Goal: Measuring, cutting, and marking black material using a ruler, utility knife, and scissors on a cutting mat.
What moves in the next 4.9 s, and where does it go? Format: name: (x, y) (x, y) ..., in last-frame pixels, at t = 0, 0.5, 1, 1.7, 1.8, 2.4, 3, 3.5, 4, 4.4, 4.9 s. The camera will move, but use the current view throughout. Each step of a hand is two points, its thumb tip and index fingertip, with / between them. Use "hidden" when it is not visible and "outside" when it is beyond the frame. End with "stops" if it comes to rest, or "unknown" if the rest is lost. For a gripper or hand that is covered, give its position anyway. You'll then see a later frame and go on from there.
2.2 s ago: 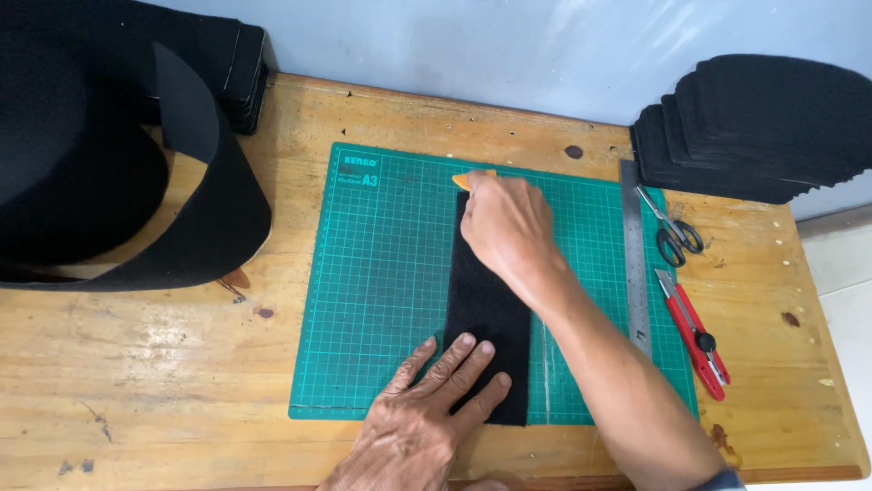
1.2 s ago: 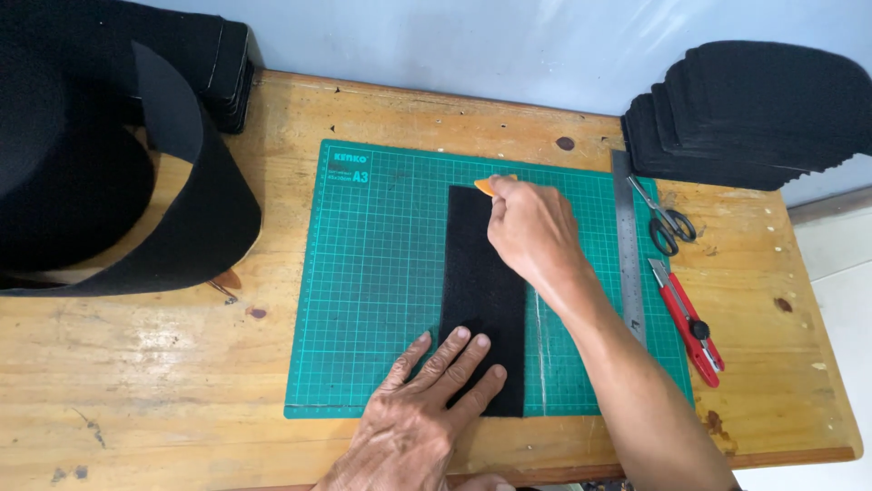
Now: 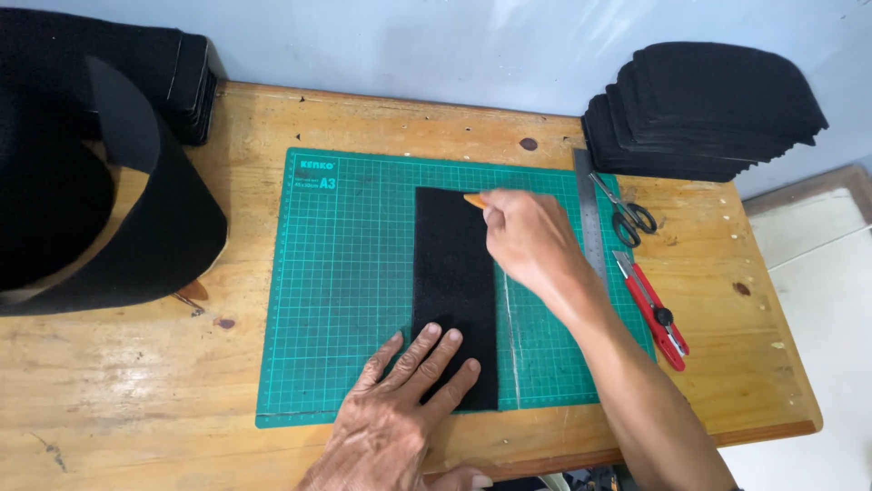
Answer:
black rectangular sheet: (455, 292) (455, 292) (455, 292) (439, 276) (439, 275) (429, 282) (442, 297) (445, 304) (431, 307) stops
orange plastic scraper: (478, 202) (491, 254) (499, 198) (506, 214) (499, 217) (567, 236) (504, 277) (381, 303) (372, 309) (369, 278) (414, 271)
left hand: (488, 479)/(475, 364) (493, 474)/(474, 363) (486, 457)/(477, 359) (447, 266)/(462, 212) (450, 263)/(462, 214) (430, 307)/(378, 274) (460, 376)/(420, 316) (460, 415)/(418, 339) (420, 443)/(382, 370) (393, 442)/(378, 373) (417, 442)/(388, 358)
right hand: (492, 214)/(479, 204) (495, 268)/(486, 245) (512, 204)/(498, 190) (523, 219)/(497, 211) (521, 217)/(492, 221) (574, 255)/(556, 229) (507, 300)/(494, 265) (387, 328)/(373, 295) (379, 336)/(364, 300) (372, 300)/(364, 269) (421, 293)/(405, 268)

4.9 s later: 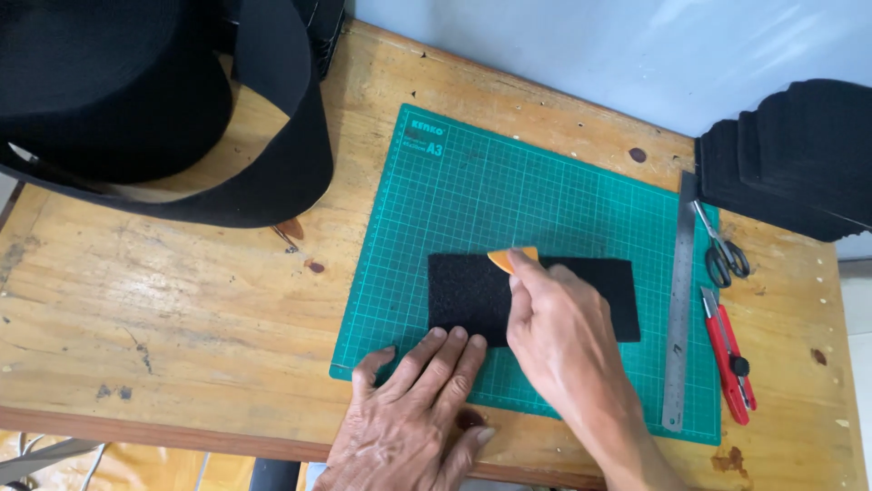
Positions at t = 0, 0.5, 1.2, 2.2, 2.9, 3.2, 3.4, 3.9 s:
orange plastic scraper: (515, 259) (546, 243) (579, 287) (585, 261) (589, 264) (589, 264) (570, 268) (597, 267)
left hand: (488, 429)/(479, 340) (525, 425)/(512, 325) (550, 432)/(525, 324) (562, 429)/(545, 328) (573, 432)/(566, 329) (569, 436)/(565, 330) (570, 435)/(564, 328) (561, 436)/(565, 331)
right hand: (520, 283)/(504, 253) (551, 265)/(541, 237) (584, 309)/(575, 277) (593, 270)/(581, 247) (589, 287)/(586, 256) (593, 285)/(583, 259) (571, 295)/(569, 258) (600, 291)/(593, 261)

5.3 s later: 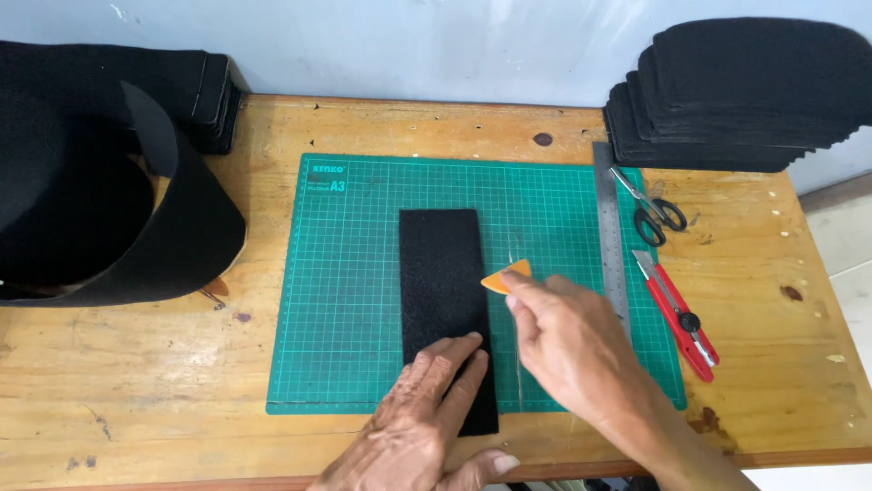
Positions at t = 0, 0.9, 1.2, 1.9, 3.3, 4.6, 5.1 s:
black rectangular sheet: (446, 311) (440, 306) (440, 306) (440, 306) (440, 306) (441, 268) (429, 260)
orange plastic scraper: (510, 280) (471, 247) (458, 261) (448, 302) (400, 178) (588, 240) (588, 240)
left hand: (510, 461)/(480, 349) (466, 440)/(446, 344) (465, 438)/(446, 342) (464, 435)/(441, 341) (461, 445)/(444, 346) (460, 167)/(442, 155) (442, 159)/(434, 164)
right hand: (517, 302)/(504, 273) (472, 263)/(462, 252) (459, 286)/(451, 253) (446, 329)/(440, 292) (414, 186)/(411, 191) (465, 318)/(510, 338) (648, 217)/(664, 204)

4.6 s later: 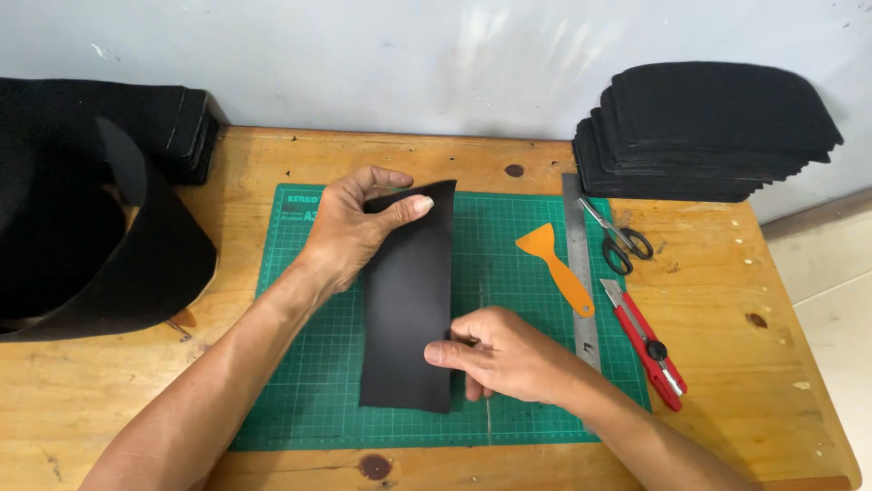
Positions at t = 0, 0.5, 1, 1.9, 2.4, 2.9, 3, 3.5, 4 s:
black rectangular sheet: (407, 297) (397, 289) (353, 259) (372, 339) (409, 232) (396, 208) (390, 222) (350, 168) (361, 175)
black-handled scissors: (614, 236) (616, 234) (622, 232) (479, 225) (534, 208) (514, 202) (515, 198) (491, 238) (476, 251)
left hand: (423, 199)/(408, 187) (408, 191)/(401, 196) (358, 167)/(338, 168) (440, 262)/(428, 207) (492, 255)/(494, 289) (490, 244)/(478, 234) (487, 231)/(482, 228) (436, 179)/(427, 169) (439, 186)/(437, 181)
right hand: (429, 349)/(474, 368) (614, 245)/(630, 232) (620, 254)/(646, 245) (472, 260)/(492, 230) (506, 235)/(527, 225) (484, 239)/(513, 220) (489, 235)/(514, 219) (484, 270)/(479, 289) (469, 277)/(460, 296)

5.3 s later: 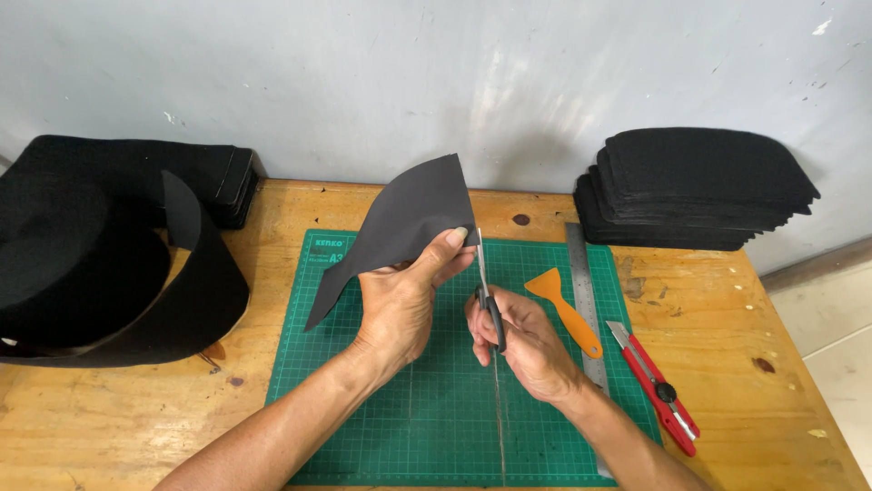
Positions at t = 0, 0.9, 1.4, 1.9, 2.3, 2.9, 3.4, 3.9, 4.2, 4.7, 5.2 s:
black rectangular sheet: (390, 229) (395, 232) (398, 237) (406, 243) (409, 254) (415, 301) (404, 310) (387, 295) (383, 291) (388, 298) (390, 305)
black-handled scissors: (486, 291) (488, 290) (491, 287) (495, 280) (499, 272) (537, 256) (511, 276) (498, 283) (481, 299) stops
left hand: (463, 238)/(449, 220) (465, 244)/(452, 227) (468, 250)/(452, 233) (476, 262)/(463, 246) (482, 271)/(470, 256) (531, 322)/(517, 358) (472, 276)/(458, 239) (430, 239)/(424, 249) (425, 232)/(418, 242) (436, 240)/(429, 250) (444, 247)/(435, 257)
right hand: (477, 314)/(478, 334) (479, 314)/(479, 334) (480, 310)/(480, 331) (483, 306)/(487, 327) (492, 295)/(491, 318) (514, 277)/(522, 273) (485, 298)/(494, 292) (489, 306)/(489, 315) (478, 323)/(477, 339) (474, 323)/(484, 341) (475, 322)/(486, 339)

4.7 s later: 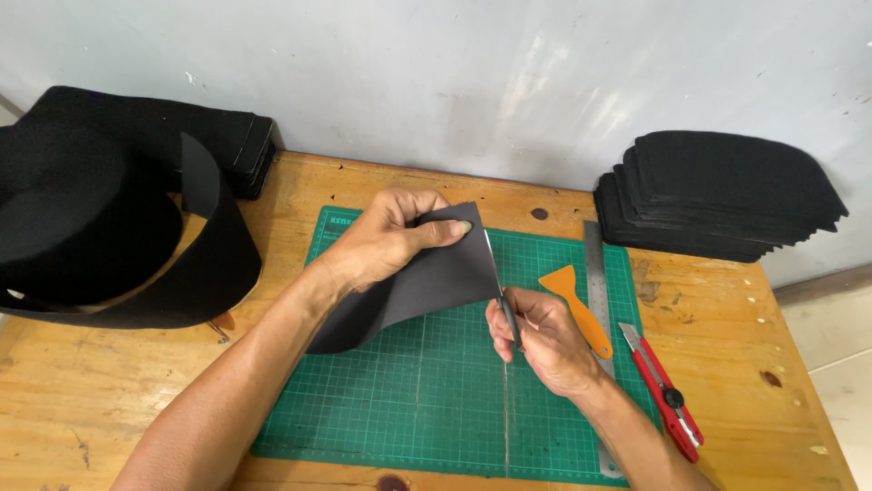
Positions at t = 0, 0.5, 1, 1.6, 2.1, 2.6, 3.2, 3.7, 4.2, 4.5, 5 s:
black rectangular sheet: (409, 284) (411, 291) (412, 296) (411, 302) (413, 306) (410, 327) (410, 327) (412, 334) (416, 332) (421, 325) (484, 254)
black-handled scissors: (501, 291) (505, 288) (504, 289) (507, 292) (506, 290) (505, 270) (508, 265) (492, 284) (497, 288) (483, 307) (548, 258)
left hand: (461, 229)/(452, 238) (470, 236)/(459, 247) (469, 241)/(461, 252) (470, 247)/(463, 255) (474, 253)/(468, 260) (494, 280)/(487, 253) (455, 252)/(443, 259) (454, 331)/(463, 294) (435, 274)/(444, 248) (427, 240)/(420, 223) (448, 223)/(423, 247)
right hand: (493, 316)/(501, 335) (494, 315)/(503, 333) (491, 314)/(499, 332) (493, 318)/(500, 333) (491, 317)/(499, 334) (508, 303)/(536, 287) (507, 299)/(530, 281) (505, 316)/(516, 277) (501, 322)/(517, 280) (500, 344)/(509, 296) (520, 287)/(542, 272)

